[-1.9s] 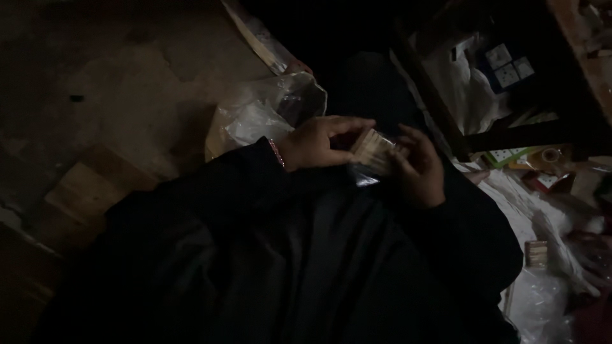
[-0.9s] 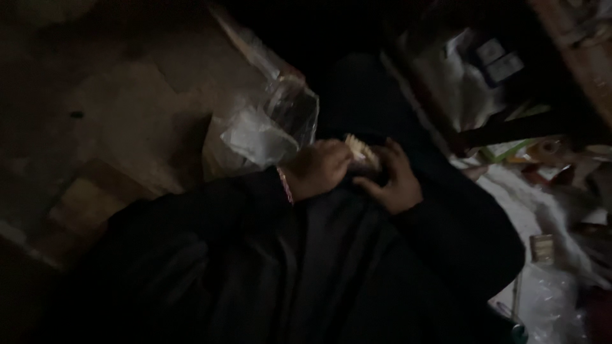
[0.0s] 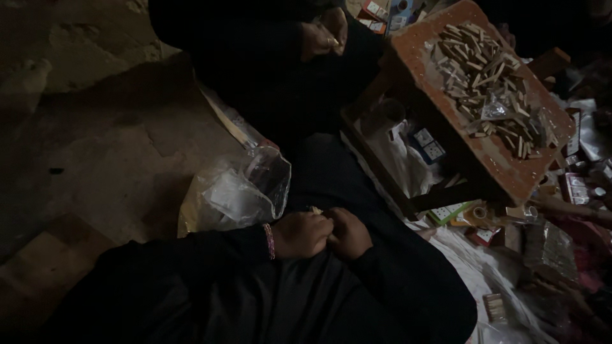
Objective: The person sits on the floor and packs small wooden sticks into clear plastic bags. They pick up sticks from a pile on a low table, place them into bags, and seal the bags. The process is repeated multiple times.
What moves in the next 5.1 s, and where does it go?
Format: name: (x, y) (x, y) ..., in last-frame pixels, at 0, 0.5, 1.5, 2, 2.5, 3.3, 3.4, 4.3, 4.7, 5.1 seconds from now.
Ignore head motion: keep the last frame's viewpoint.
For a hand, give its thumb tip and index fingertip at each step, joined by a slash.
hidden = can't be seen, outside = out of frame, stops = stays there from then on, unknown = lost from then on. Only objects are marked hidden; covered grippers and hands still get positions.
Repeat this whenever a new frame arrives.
small clear plastic bag of wooden sticks: (317, 212) (316, 216) (318, 222) (327, 227) (394, 220) (504, 183) stops
left hand: (326, 237)/(323, 234) (321, 240)/(319, 238) (324, 237)/(319, 206) (323, 217)/(319, 205) (377, 221)/(394, 191) (490, 180)/(499, 170) (496, 179)/(506, 168) (495, 172)/(516, 167) (494, 175)/(506, 170) (493, 174)/(516, 164)
right hand: (324, 231)/(325, 214) (319, 230)/(322, 218) (334, 234)/(334, 225) (342, 235)/(345, 228) (401, 230)/(427, 207) (507, 202)/(525, 188) (510, 196)/(529, 181) (512, 195)/(518, 179) (514, 192)/(517, 177) (514, 191)/(522, 177)

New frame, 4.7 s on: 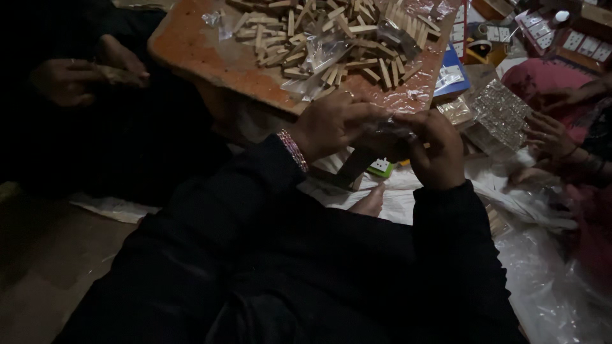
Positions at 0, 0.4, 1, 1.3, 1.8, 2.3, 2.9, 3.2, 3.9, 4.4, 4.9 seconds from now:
small clear plastic bag of wooden sticks: (390, 130) (392, 125) (383, 126) (381, 124) (388, 120) (384, 126) (392, 120) (387, 122) (392, 123) (394, 117) (395, 151)
left hand: (373, 129)/(384, 114) (375, 126)/(392, 99) (370, 132)/(380, 110) (372, 125)/(359, 123) (364, 121)/(381, 103) (369, 123)/(380, 116) (365, 122)/(385, 105) (353, 125)/(389, 109) (362, 124)/(398, 109) (372, 119)/(397, 98) (361, 154)/(379, 111)
right hand: (409, 132)/(400, 116) (408, 132)/(405, 113) (395, 137)/(403, 126) (396, 132)/(401, 126) (403, 136)/(419, 120) (404, 137)/(413, 125) (407, 133)/(410, 119) (410, 131)/(407, 117) (417, 133)/(410, 116) (419, 128)/(416, 114) (410, 167)/(430, 139)

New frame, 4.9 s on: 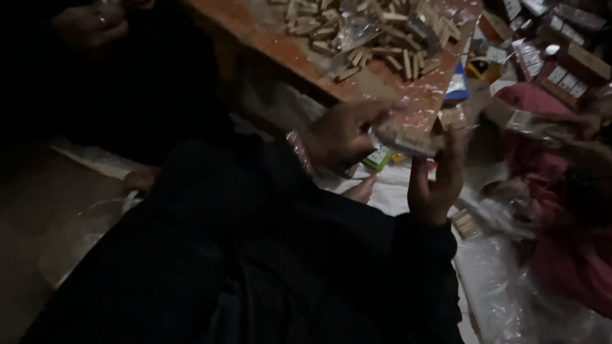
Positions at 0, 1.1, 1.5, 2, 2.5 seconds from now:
small clear plastic bag of wooden sticks: (407, 140) (267, 234) (237, 232) (234, 239) (247, 251)
left hand: (374, 139)/(400, 100) (247, 224)/(246, 220) (206, 232)/(204, 221) (213, 243)/(204, 243) (220, 265)/(246, 258)
right hand: (418, 157)/(443, 132) (283, 243)/(282, 225) (255, 238)/(252, 221) (249, 247)/(245, 233) (254, 264)/(253, 244)

